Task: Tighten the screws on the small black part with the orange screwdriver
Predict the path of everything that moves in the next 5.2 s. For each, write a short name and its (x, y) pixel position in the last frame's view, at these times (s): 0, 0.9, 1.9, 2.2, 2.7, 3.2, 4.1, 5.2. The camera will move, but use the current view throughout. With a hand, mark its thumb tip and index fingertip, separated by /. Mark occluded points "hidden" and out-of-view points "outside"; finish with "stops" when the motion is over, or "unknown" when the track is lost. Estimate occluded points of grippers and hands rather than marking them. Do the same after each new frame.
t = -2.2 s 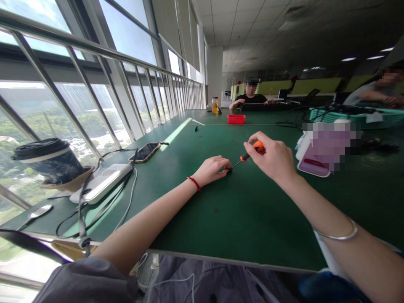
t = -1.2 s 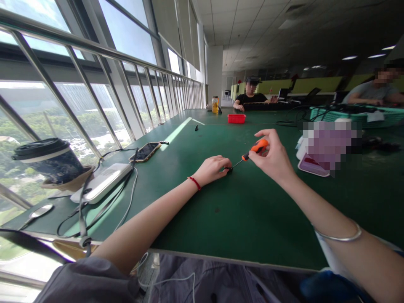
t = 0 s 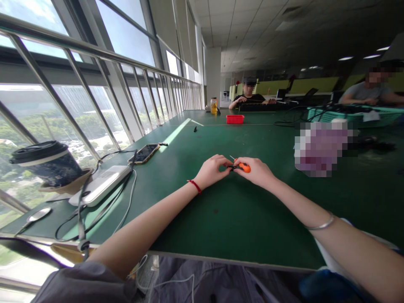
orange and black screwdriver: (242, 166) (250, 157) (253, 158) (250, 154) (249, 159) (249, 154) (252, 160) (242, 166)
right hand: (236, 170)/(235, 169) (243, 158)/(245, 152) (243, 157)/(250, 163) (244, 158)/(250, 150) (242, 162)/(249, 150) (241, 161)/(249, 148) (238, 157)/(248, 146) (235, 170)/(233, 167)

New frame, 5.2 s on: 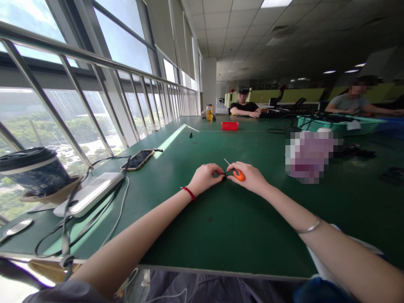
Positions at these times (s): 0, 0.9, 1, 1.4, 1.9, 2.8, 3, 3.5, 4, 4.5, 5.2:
orange and black screwdriver: (236, 173) (247, 166) (248, 165) (245, 167) stops
small black part: (225, 175) (225, 178) (225, 178) (219, 174) (163, 163) (160, 167) stops
thin black strip: hidden hidden hidden hidden hidden hidden hidden (191, 157) (224, 172) (223, 172) hidden
left hand: (222, 176)/(223, 176) (222, 179)/(221, 180) (223, 184)/(223, 184) (217, 176)/(216, 176) (164, 165)/(162, 165) (160, 167)/(157, 167) (161, 167)/(157, 167) (195, 161)/(192, 161) (225, 174)/(223, 173) (226, 175)/(225, 174) (158, 159)/(152, 160)
right hand: (229, 177)/(228, 173) (238, 169)/(238, 168) (239, 168)/(240, 168) (238, 171)/(237, 170) (238, 173)/(236, 171) (237, 175)/(235, 171) (237, 175)/(236, 172) (236, 174)/(234, 171) (232, 172)/(233, 176) (230, 176)/(232, 177) (237, 175)/(237, 175)

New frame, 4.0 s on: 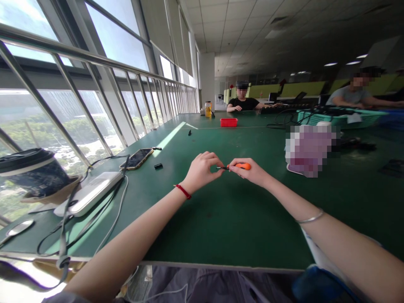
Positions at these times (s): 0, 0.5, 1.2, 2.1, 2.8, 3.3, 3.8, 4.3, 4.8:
orange and black screwdriver: (241, 166) (240, 167) (242, 167) (242, 167) (250, 148) (255, 153) (249, 156) stops
small black part: (158, 167) (158, 167) (158, 167) (159, 166) (202, 169) (227, 178) stops
left hand: (223, 170)/(221, 170) (224, 172)/(223, 171) (157, 157)/(150, 158) (160, 167)/(155, 165) (203, 168)/(200, 170) (224, 179)/(226, 179) stops
right hand: (230, 169)/(231, 173) (228, 172)/(231, 174) (236, 172)/(236, 171) (236, 173)/(236, 172) (244, 150)/(249, 149) (250, 145)/(256, 153) (243, 150)/(249, 156) stops

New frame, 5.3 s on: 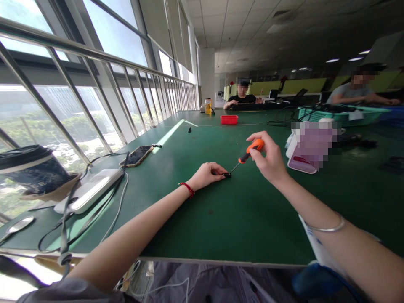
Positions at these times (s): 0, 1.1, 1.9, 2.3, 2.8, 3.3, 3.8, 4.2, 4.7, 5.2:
orange and black screwdriver: (250, 151) (254, 158) (253, 157) (252, 152) (252, 155) (247, 150) (250, 157) (252, 156) (252, 157) (247, 151)
right hand: (248, 150)/(248, 145) (246, 150)/(252, 159) (243, 147)/(248, 149) (243, 150)/(251, 141) (242, 151)/(250, 137) (243, 153)/(248, 137) (241, 153)/(243, 148) (242, 147)/(247, 143) (241, 149)/(248, 141) (241, 152)/(248, 137)

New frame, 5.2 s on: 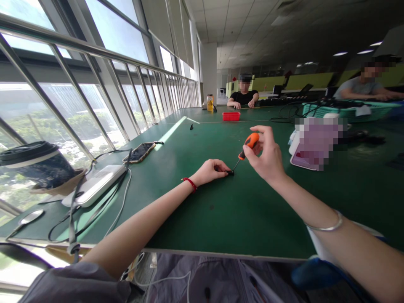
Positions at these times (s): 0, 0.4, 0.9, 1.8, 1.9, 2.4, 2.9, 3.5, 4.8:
orange and black screwdriver: (248, 146) (250, 148) (250, 148) (254, 153) (254, 152) (254, 152) (255, 147) (255, 151) (253, 153)
right hand: (243, 148)/(250, 133) (244, 149)/(247, 135) (243, 149)/(248, 136) (243, 146)/(251, 134) (242, 144)/(249, 140) (243, 147)/(246, 143) (244, 142)/(253, 134) (243, 143)/(249, 142) (244, 148)/(246, 143)

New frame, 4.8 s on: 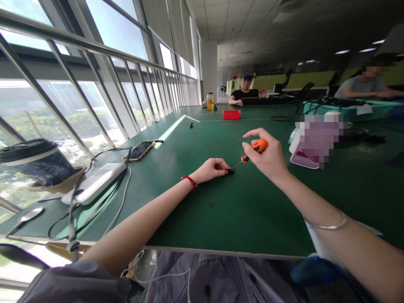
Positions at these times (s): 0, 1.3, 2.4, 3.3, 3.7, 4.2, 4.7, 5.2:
small black part: (230, 171) (230, 171) (230, 171) (230, 171) (230, 172) (226, 168) stops
left hand: (228, 173)/(230, 172) (228, 173)/(230, 172) (228, 173)/(229, 172) (229, 173)/(230, 172) (228, 173)/(229, 172) (223, 172)/(224, 170) stops
right hand: (244, 146)/(246, 141) (243, 145)/(252, 128) (245, 141)/(248, 138) (247, 143)/(248, 138) (242, 143)/(248, 139) (242, 142)/(252, 128) (245, 141)/(251, 132) (241, 144)/(247, 139)

